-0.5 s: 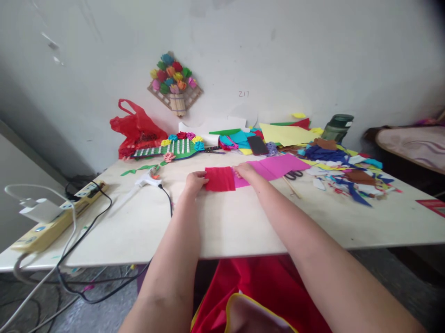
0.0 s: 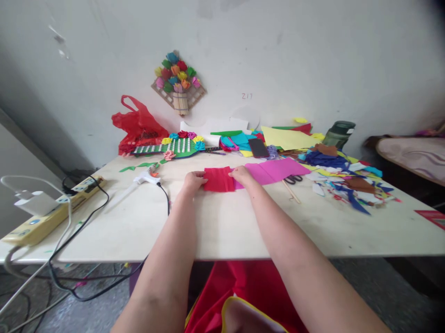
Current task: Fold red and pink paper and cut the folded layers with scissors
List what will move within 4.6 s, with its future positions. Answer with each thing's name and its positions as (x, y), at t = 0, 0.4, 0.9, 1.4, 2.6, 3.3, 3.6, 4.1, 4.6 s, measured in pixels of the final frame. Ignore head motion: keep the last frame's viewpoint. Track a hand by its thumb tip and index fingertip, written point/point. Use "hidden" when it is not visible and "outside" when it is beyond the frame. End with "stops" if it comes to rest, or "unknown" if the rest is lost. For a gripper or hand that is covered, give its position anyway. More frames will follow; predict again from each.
right hand: (229, 174)/(231, 175) (229, 173)/(231, 175) (228, 172)/(230, 174) (229, 172)/(231, 175) (229, 171)/(231, 174) (230, 172)/(230, 170) (232, 171)/(228, 170) (225, 170)/(223, 165) (210, 182)/(211, 173)

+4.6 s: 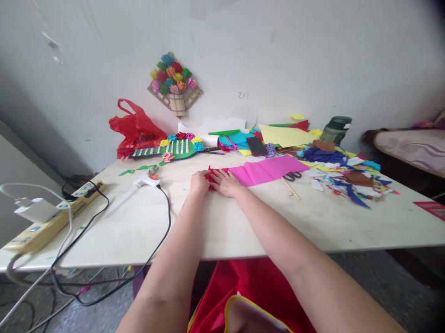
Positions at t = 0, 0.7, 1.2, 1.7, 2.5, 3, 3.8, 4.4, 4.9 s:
left hand: (206, 180)/(210, 172) (205, 178)/(201, 172) (207, 177)/(206, 176) (209, 174)/(204, 174) (209, 171)/(208, 172) (209, 171)/(208, 172) (216, 166)/(207, 171) (215, 174)/(212, 177) unknown
right hand: (209, 182)/(210, 174) (208, 184)/(210, 174) (209, 184)/(212, 173) (209, 183)/(212, 173) (211, 185)/(213, 172) (221, 178)/(220, 170) (218, 179)/(218, 171) (216, 180)/(216, 172) (217, 182)/(214, 172)

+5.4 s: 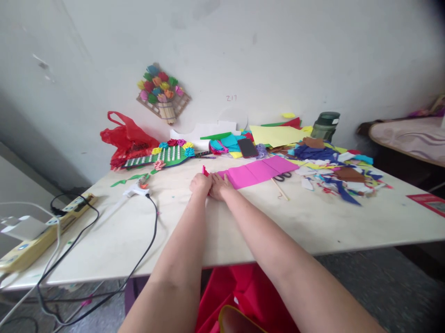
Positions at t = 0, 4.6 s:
long pink paper strip: (253, 172) (239, 162)
right hand: (208, 187)/(208, 176) (277, 150)/(276, 147)

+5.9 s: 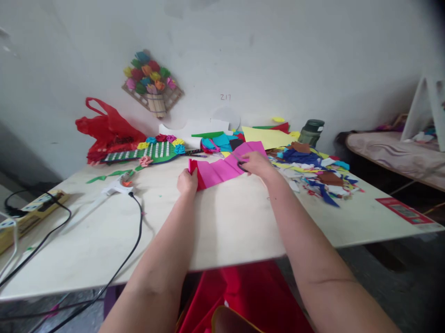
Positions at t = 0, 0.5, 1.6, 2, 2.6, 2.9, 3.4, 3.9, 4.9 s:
black-handled scissors: (242, 164) (220, 177) (227, 186) (229, 187) (222, 184) (220, 183) (219, 181) stops
left hand: (196, 169)/(193, 173) (196, 168)/(194, 172) (195, 166)/(194, 167) (194, 163)/(193, 165) (195, 161)/(195, 163) (195, 161)/(194, 164) (195, 159)/(195, 160) stops
right hand: (239, 168)/(238, 163) (210, 173)/(215, 176) (224, 182)/(225, 191) (225, 184)/(227, 194) (216, 177)/(219, 188) (214, 176)/(218, 187) (216, 174)/(217, 185) (214, 176)/(216, 187) (213, 176)/(211, 185)

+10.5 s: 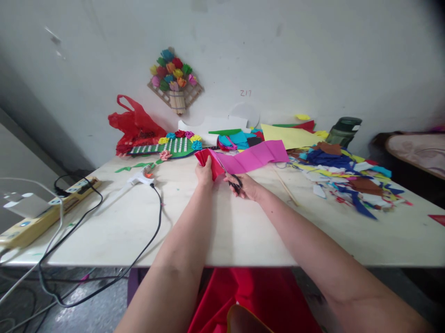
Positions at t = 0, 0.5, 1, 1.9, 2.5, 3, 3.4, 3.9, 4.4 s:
right hand: (226, 174)/(224, 181) (225, 168)/(226, 180) (225, 170)/(225, 180) (223, 171)/(226, 179) (223, 174)/(227, 180) (223, 174)/(230, 177) (224, 176)/(226, 172) (224, 170)/(228, 180) (223, 168)/(227, 178)

